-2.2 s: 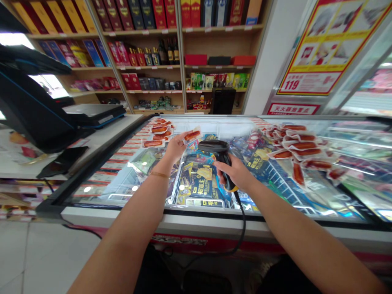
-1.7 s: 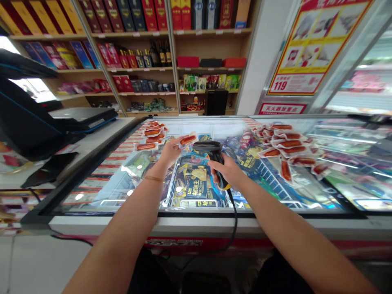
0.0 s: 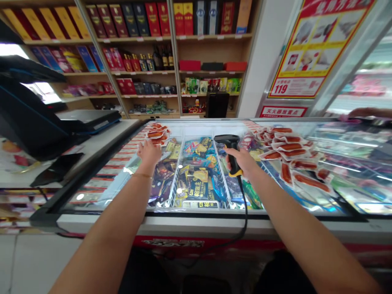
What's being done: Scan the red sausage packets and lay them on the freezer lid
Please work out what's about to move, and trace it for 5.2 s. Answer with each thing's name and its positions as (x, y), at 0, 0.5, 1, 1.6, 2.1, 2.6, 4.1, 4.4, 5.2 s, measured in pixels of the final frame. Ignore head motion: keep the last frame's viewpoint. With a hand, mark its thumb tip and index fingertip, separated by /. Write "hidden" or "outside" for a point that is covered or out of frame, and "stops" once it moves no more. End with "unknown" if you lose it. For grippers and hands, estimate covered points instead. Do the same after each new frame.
black and yellow barcode scanner: (232, 149) (229, 159) (224, 162) (216, 162) (212, 165) (219, 162) (273, 150) (230, 144) (225, 156)
red sausage packet: (155, 149) (158, 150) (168, 148) (183, 144) (185, 146) hidden hidden (295, 171) (295, 171)
red sausage packet: (159, 141) (159, 141) (159, 141) (159, 141) (159, 141) (159, 141) (159, 141) (159, 143) (173, 141)
left hand: (160, 145)/(152, 139) (164, 153)/(161, 150) unknown
right hand: (224, 150)/(229, 153) (220, 160)/(225, 161) (216, 164)/(221, 165) (209, 171)/(215, 169) (208, 175)/(209, 171) (213, 170)/(217, 168) (261, 151)/(267, 153) (221, 144)/(226, 148) (216, 156)/(219, 159)

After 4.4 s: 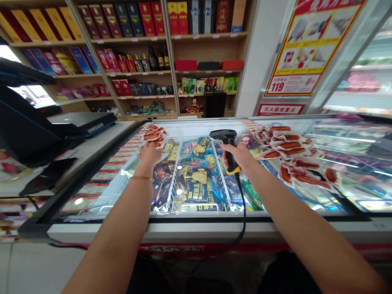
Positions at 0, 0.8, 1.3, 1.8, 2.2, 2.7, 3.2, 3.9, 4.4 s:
black and yellow barcode scanner: (228, 145) (223, 157) (216, 159) (212, 161) (212, 162) (218, 159) (314, 155) (308, 161) (222, 149)
red sausage packet: (156, 145) (170, 143) (181, 141) (186, 144) (186, 144) (190, 145) (256, 147) (278, 157) (297, 165)
right hand: (219, 145)/(225, 149) (214, 157)/(218, 160) (210, 164)/(214, 164) (207, 169)/(211, 167) (207, 171)/(209, 168) (211, 164)/(215, 164) (298, 156)/(305, 162) (292, 162)/(301, 168) (214, 150)/(218, 152)

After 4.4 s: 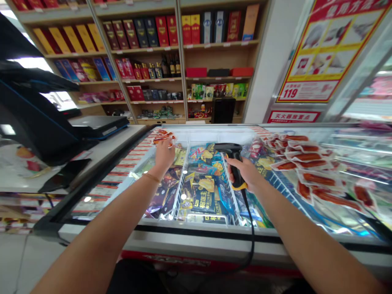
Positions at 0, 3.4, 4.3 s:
black and yellow barcode scanner: (233, 158) (237, 166) (235, 168)
left hand: (174, 145)/(173, 139) (206, 164)/(202, 156) (205, 171)/(206, 160)
right hand: (225, 158)/(228, 160) (228, 168)/(233, 170) (227, 169)/(231, 173)

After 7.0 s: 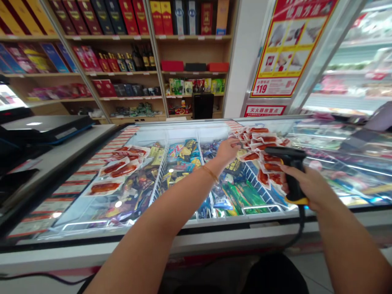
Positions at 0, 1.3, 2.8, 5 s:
black and yellow barcode scanner: (293, 166) (210, 158) (195, 170) (209, 152)
red sausage packet: hidden hidden (172, 153) (232, 146)
right hand: (277, 166)/(284, 173) (200, 160)/(207, 163) (189, 178)/(194, 177) (200, 155)/(205, 155)

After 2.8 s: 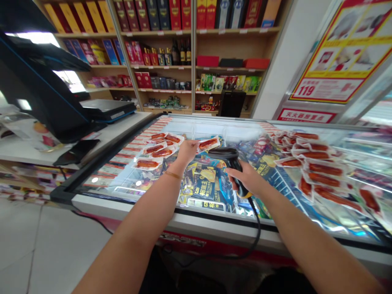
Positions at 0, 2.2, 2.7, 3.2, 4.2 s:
black and yellow barcode scanner: (231, 163) (247, 148) (242, 156) (243, 157) (238, 159)
red sausage packet: (208, 143) (273, 145) stops
red sausage packet: (173, 139) hidden (185, 140) (193, 140) (212, 140)
left hand: (197, 144)/(201, 142) (188, 138)/(189, 130) (184, 141)/(184, 140) unknown
right hand: (224, 169)/(228, 169) (237, 149)/(242, 151) (233, 158)/(236, 158) (234, 160)/(236, 160) (229, 164)/(234, 164)

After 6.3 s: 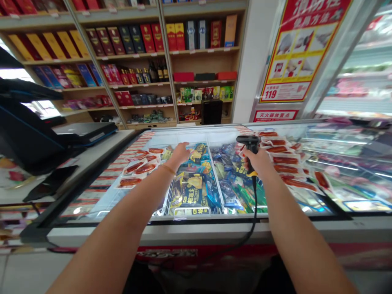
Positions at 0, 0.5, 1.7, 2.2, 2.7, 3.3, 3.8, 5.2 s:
black and yellow barcode scanner: (251, 148) (220, 158) (215, 162) (213, 163) (209, 165) (235, 154) (273, 152) (219, 157)
red sausage packet: (156, 151) (157, 151) (185, 154) (184, 151) (184, 149) (198, 146) (245, 143) (233, 144)
red sausage packet: hidden hidden (145, 153) (145, 153) (145, 153) (145, 153) (145, 153) (165, 150)
left hand: (189, 151)/(190, 144) (161, 154)/(156, 151) (181, 157)/(179, 152) (181, 158)/(182, 147) (181, 155)/(181, 144) (196, 153)/(198, 144) (241, 153)/(244, 148) (163, 152)/(163, 151)
right hand: (239, 150)/(243, 152) (214, 162)/(218, 161) (210, 169)/(215, 167) (206, 170)/(211, 169) (203, 172)/(206, 172) (226, 155)/(231, 156) (261, 153)/(267, 155) (212, 161)/(216, 160)

